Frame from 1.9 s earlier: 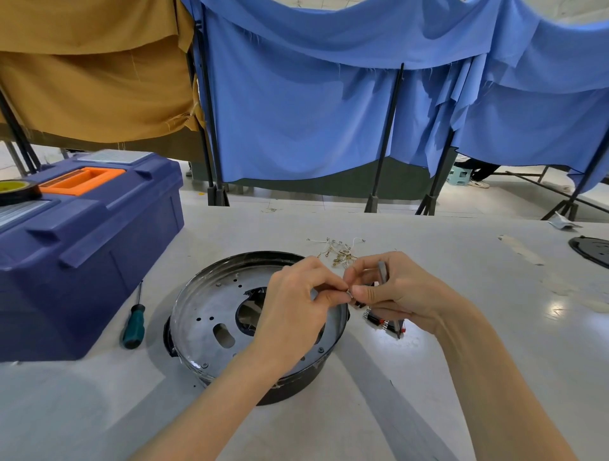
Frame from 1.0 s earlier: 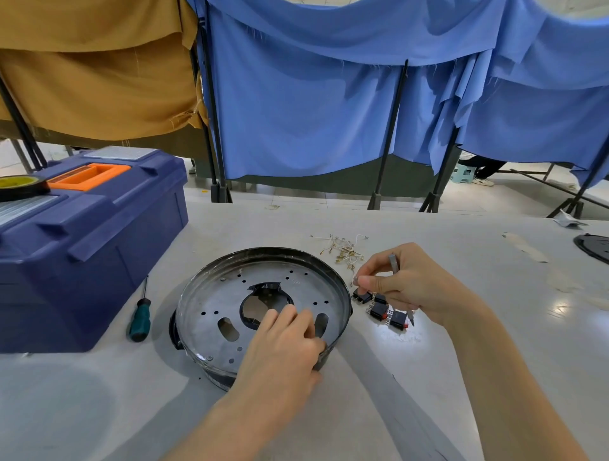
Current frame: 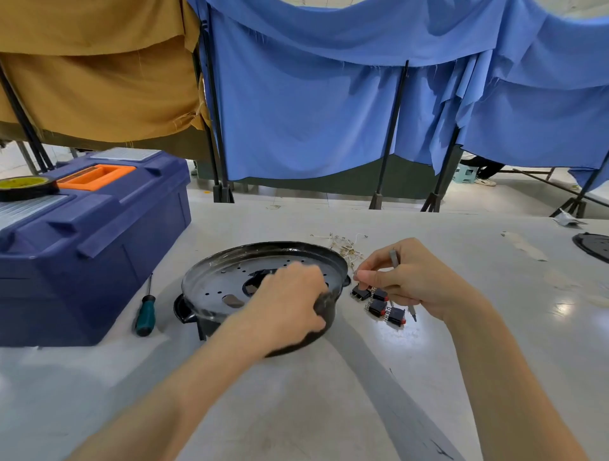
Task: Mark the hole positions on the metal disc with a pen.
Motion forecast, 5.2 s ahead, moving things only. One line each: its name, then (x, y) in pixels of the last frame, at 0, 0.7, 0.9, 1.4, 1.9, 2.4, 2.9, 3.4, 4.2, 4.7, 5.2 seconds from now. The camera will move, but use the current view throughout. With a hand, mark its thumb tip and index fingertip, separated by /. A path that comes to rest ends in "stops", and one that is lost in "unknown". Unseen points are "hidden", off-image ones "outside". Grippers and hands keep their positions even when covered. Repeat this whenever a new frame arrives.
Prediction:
round black housing with perforated metal disc: (264, 295) (265, 260) (264, 260) (267, 260) (270, 261) (274, 263) (279, 267) (287, 270) (264, 299) (262, 309) (263, 316)
slim gray metal pen-like tool: (403, 284) (381, 260) (377, 253) (373, 261) (372, 254) (364, 287) (332, 291) (357, 305) (362, 363) (364, 366) (365, 376)
tiny metal nut: (355, 275) (335, 251) (333, 238) (332, 229) hidden hidden hidden hidden hidden hidden hidden
left hand: (320, 314)/(305, 310) (304, 211)/(297, 208) (302, 210)/(295, 209) (306, 212)/(300, 210) (312, 215)/(304, 213) (321, 221)/(310, 217) (330, 228)/(321, 217) (336, 239)/(321, 240) (337, 333)/(332, 296) (340, 322)/(336, 298) (328, 335)/(316, 277)
right hand: (359, 277)/(360, 283) (341, 251)/(337, 258) (337, 240)/(335, 248) (338, 228)/(333, 239) (338, 228)/(336, 240) (339, 235)/(338, 249) (329, 249)/(333, 241) (346, 267)/(345, 257) (348, 297)/(337, 325) (333, 293)/(349, 335) (336, 300)/(348, 337)

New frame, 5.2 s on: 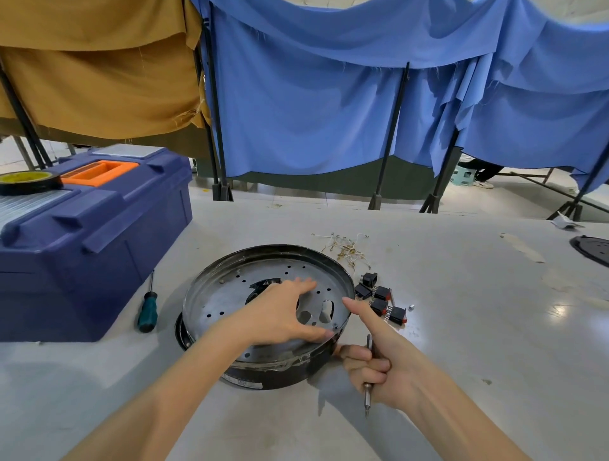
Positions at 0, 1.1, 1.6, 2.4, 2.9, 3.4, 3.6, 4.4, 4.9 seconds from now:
round black housing with perforated metal disc: (267, 314) (271, 328) stops
slim gray metal pen-like tool: (368, 374) (386, 379) (362, 308) (357, 310) (358, 311) (348, 317) (350, 316) (345, 311) (344, 312)
left hand: (332, 333)/(319, 275) (344, 353)/(322, 292) (343, 352)/(314, 305) (343, 353)/(315, 305) (344, 353)/(315, 305) (347, 351)/(320, 309) (346, 352)/(330, 298) (351, 320)/(344, 322) (337, 319)/(345, 326)
right hand: (340, 299)/(351, 335) (369, 306)/(378, 326) (366, 263)/(365, 284) (359, 267)/(354, 293) (361, 266)/(356, 294) (344, 277)/(325, 297) (345, 282)/(340, 301) (338, 287)/(340, 290) (334, 288)/(339, 291)

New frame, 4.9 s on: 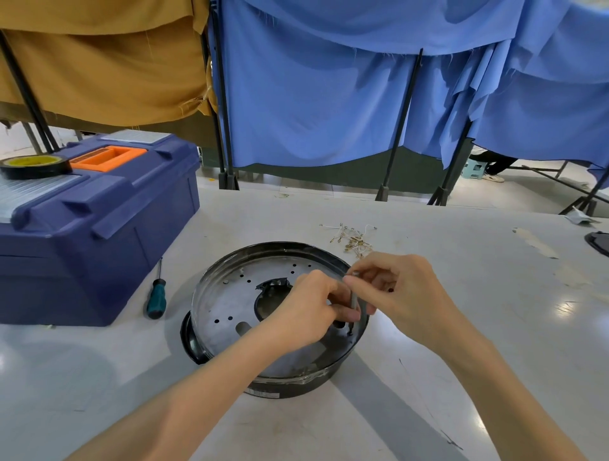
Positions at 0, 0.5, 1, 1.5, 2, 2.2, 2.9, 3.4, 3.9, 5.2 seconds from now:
left hand: (345, 310)/(354, 317) (361, 314)/(366, 314) (327, 318)/(351, 310) (353, 343)/(351, 297) (351, 342)/(352, 293) (353, 344)/(352, 294) (382, 325)/(369, 301) (361, 319)/(356, 315) (362, 321)/(363, 314) (359, 309)/(366, 309)
right hand: (345, 279)/(349, 282) (339, 282)/(358, 281) (353, 293)/(346, 285) (354, 293)/(350, 280) (347, 291)/(347, 274) (356, 296)/(348, 271) (352, 298)/(361, 291) (342, 290)/(347, 286) (342, 284)/(356, 285) (358, 281)/(356, 281)

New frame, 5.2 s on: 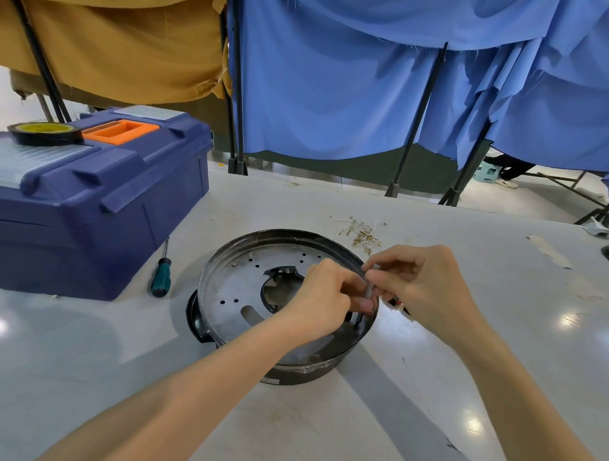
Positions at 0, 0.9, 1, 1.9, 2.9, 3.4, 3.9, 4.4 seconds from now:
left hand: (366, 303)/(374, 304) (369, 313)/(369, 306) (361, 309)/(364, 307) (350, 350)/(348, 283) (350, 341)/(351, 286) (367, 324)/(363, 295) (385, 318)/(369, 310) (382, 316)/(373, 313)
right hand: (368, 275)/(367, 275) (365, 286)/(369, 286) (355, 280)/(357, 280) (363, 277)/(367, 283) (363, 282)/(355, 265) (369, 283)/(357, 273) (363, 285)/(369, 286) (375, 280)/(371, 279)

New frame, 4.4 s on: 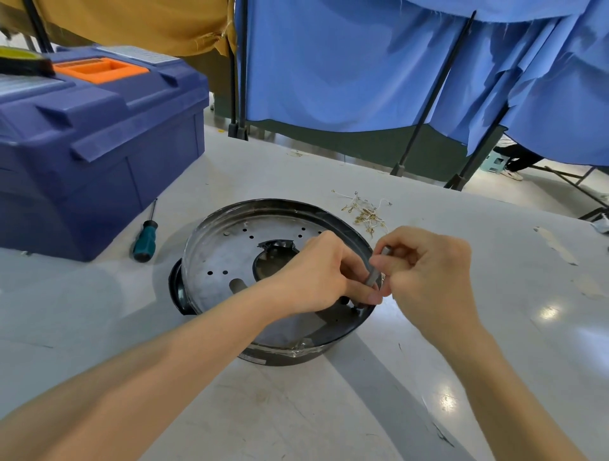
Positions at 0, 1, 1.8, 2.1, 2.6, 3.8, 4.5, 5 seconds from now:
slim gray metal pen-like tool: (374, 276) (369, 280) (370, 278) (370, 280) (374, 280) (372, 285) (367, 283) (378, 287)
left hand: (385, 301)/(376, 297) (365, 296)/(371, 289) (371, 295)/(368, 289) (368, 297)/(354, 289) (362, 301)/(353, 291) (349, 335)/(359, 270) stops
right hand: (380, 262)/(377, 260) (365, 262)/(366, 256) (373, 256)/(364, 243) (368, 265)/(360, 254) (374, 261)/(362, 247) (366, 272)/(367, 266) (358, 271)/(358, 258) (373, 273)/(377, 272)

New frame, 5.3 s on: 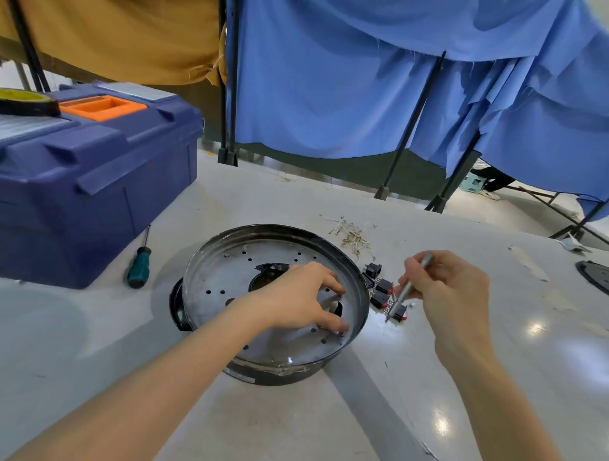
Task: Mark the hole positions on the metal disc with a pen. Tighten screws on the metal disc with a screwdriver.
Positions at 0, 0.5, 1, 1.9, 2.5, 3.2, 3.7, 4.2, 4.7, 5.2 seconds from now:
slim gray metal pen-like tool: (408, 287) (375, 312) (378, 304) (367, 287) (382, 284) (355, 312) (353, 326) stops
teal-handled screwdriver: (140, 262) (140, 262) (140, 262) (147, 214) (152, 179) (279, 272) (348, 231) (404, 225) (377, 250) (372, 253)
left hand: (351, 325)/(347, 287) (349, 322)/(349, 289) (306, 254)/(313, 249) (168, 249)/(183, 245) (179, 199)/(215, 204) (270, 249)/(316, 258) (332, 220)/(337, 195) (327, 333)/(339, 290) (327, 338)/(345, 296) (327, 338)/(345, 296)
right hand: (406, 262)/(406, 265) (363, 284)/(364, 292) (366, 278)/(365, 284) (346, 260)/(345, 268) (368, 257)/(371, 269) (365, 283)/(361, 283) (340, 245)/(341, 216) (408, 204)/(409, 197) (369, 231)/(371, 223) (365, 237)/(366, 221)

